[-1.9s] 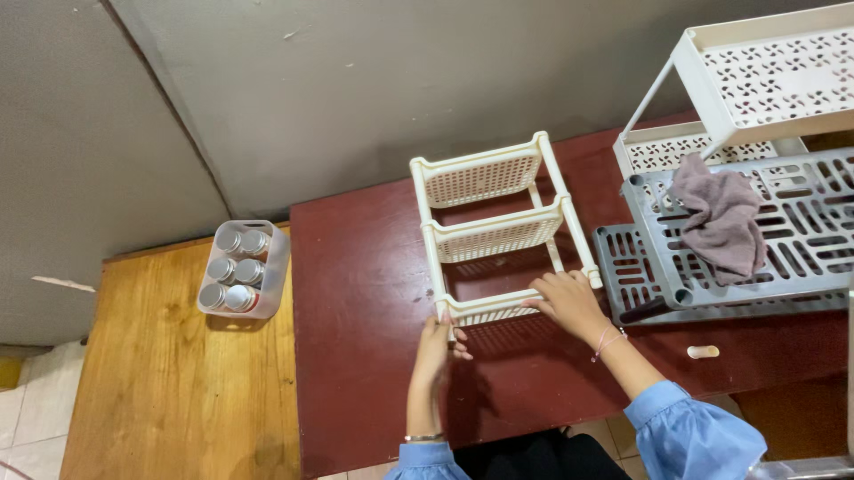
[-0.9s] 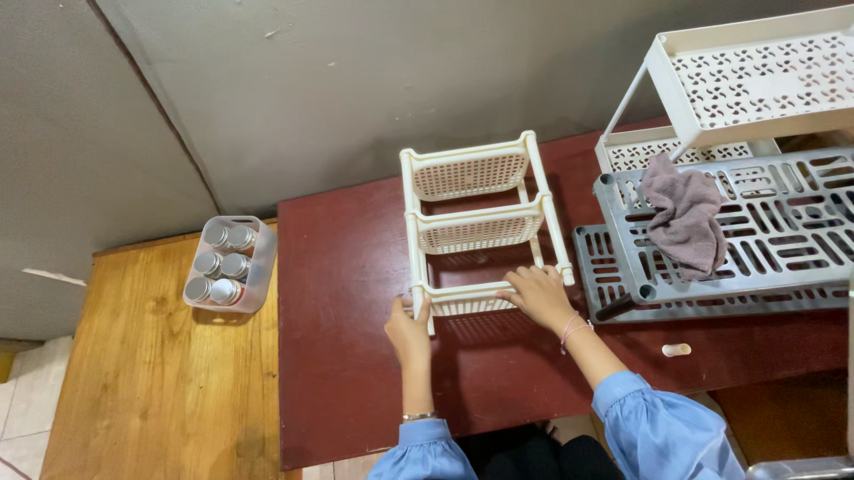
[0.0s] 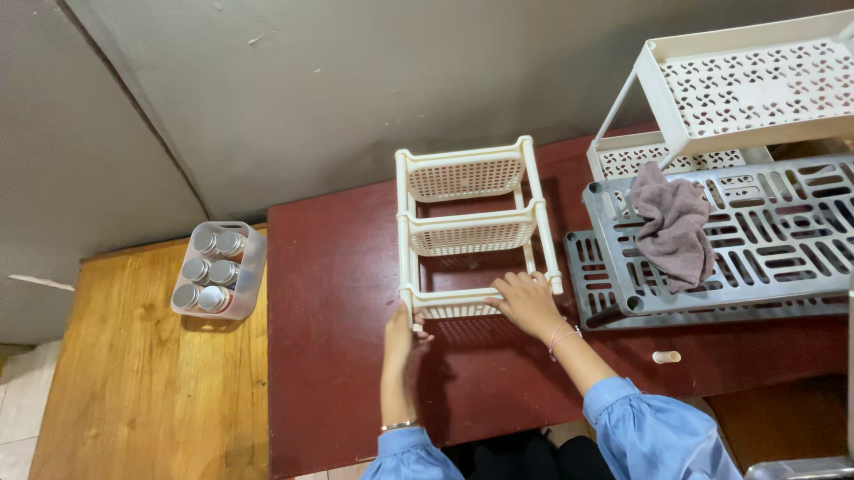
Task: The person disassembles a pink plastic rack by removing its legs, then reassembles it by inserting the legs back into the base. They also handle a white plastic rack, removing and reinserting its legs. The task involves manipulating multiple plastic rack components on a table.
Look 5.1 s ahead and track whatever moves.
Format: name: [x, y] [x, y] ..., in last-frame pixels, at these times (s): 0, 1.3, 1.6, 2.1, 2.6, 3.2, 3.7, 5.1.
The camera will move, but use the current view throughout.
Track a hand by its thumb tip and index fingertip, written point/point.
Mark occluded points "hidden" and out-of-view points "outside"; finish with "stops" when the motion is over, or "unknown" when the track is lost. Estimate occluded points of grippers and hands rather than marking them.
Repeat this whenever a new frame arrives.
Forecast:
short cream plastic rack leg: [407, 315] [407, 315] [404, 313] [405, 315] [404, 319] [406, 319] [407, 326] [660, 361]
short cream plastic rack leg: [666, 357] [666, 357] [666, 357] [666, 357] [666, 357] [666, 357] [666, 357] [683, 374]
left hand: [400, 304]/[418, 312] [401, 299]/[420, 313] [417, 303]/[407, 320] [414, 307]/[406, 317] [413, 311]/[400, 317] [411, 308]/[403, 319] [408, 319]/[417, 328] [645, 369]/[658, 363]
right hand: [487, 301]/[497, 290] [487, 301]/[499, 290] [486, 300]/[500, 290] [487, 300]/[501, 291] [486, 301]/[498, 292] [487, 301]/[499, 291] [487, 300]/[498, 291] [685, 385]/[683, 371]

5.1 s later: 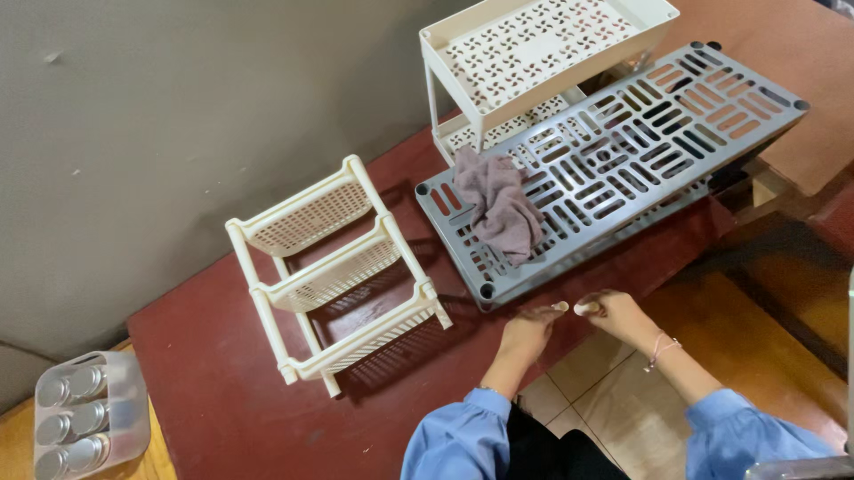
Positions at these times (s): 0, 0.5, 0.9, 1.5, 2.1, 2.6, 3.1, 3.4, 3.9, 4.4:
cream three-tier plastic rack: [334, 271] [334, 271] [334, 271] [334, 271] [334, 271] [334, 271] [334, 271] [345, 267] [335, 270] [363, 253]
short cream plastic rack leg: [559, 308] [575, 302] [569, 298] stops
short cream plastic rack leg: [443, 317] [443, 317] [443, 317] [443, 317] [443, 317] [443, 317] [443, 317] [443, 318] [444, 318] [473, 318]
left hand: [551, 320]/[560, 309] [568, 313]/[577, 298] [569, 307]/[574, 293] [566, 309]/[572, 292] [573, 296]/[569, 284] [566, 304]/[568, 283] [575, 342]/[565, 327] [453, 296]/[440, 295] [420, 275]/[413, 295] [354, 303]/[360, 311]
right hand: [592, 316]/[586, 304] [583, 310]/[578, 286] [585, 310]/[579, 286] [580, 305]/[579, 287] [579, 305]/[579, 293] [579, 307]/[579, 288] [615, 306]/[624, 288] [585, 336]/[601, 341] [516, 325]/[532, 303] [459, 300]/[455, 315]

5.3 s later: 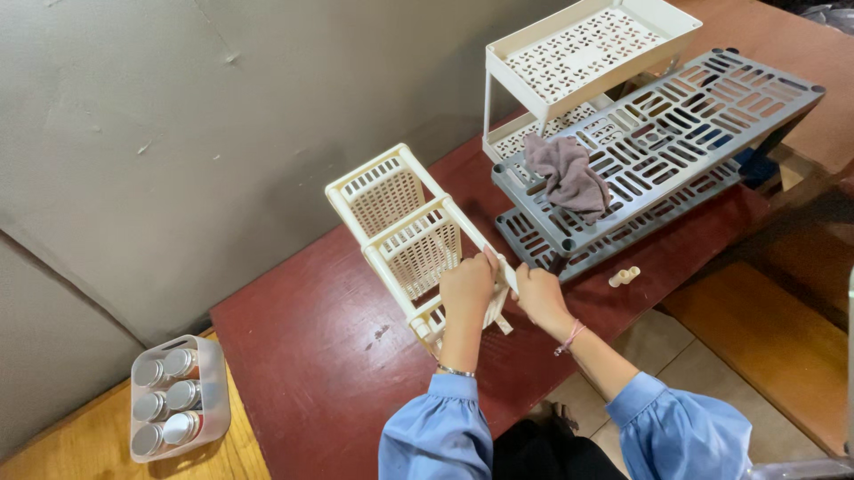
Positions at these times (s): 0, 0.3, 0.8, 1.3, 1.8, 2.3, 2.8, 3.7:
short cream plastic rack leg: [515, 284] [517, 278] [523, 278] [525, 278] [520, 270] [520, 271] [530, 283] [638, 283]
left hand: [489, 249]/[481, 272] [489, 243]/[483, 268] [490, 241]/[486, 268] [489, 240]/[486, 267] [491, 240]/[488, 269] [492, 241]/[489, 269] [493, 242]/[490, 271] [570, 282]/[560, 265]
right hand: [521, 264]/[519, 294] [524, 259]/[521, 287] [528, 264]/[524, 284] [528, 259]/[521, 287] [518, 261]/[528, 281] [516, 271]/[531, 286] [521, 270]/[526, 298] [637, 277]/[634, 272]

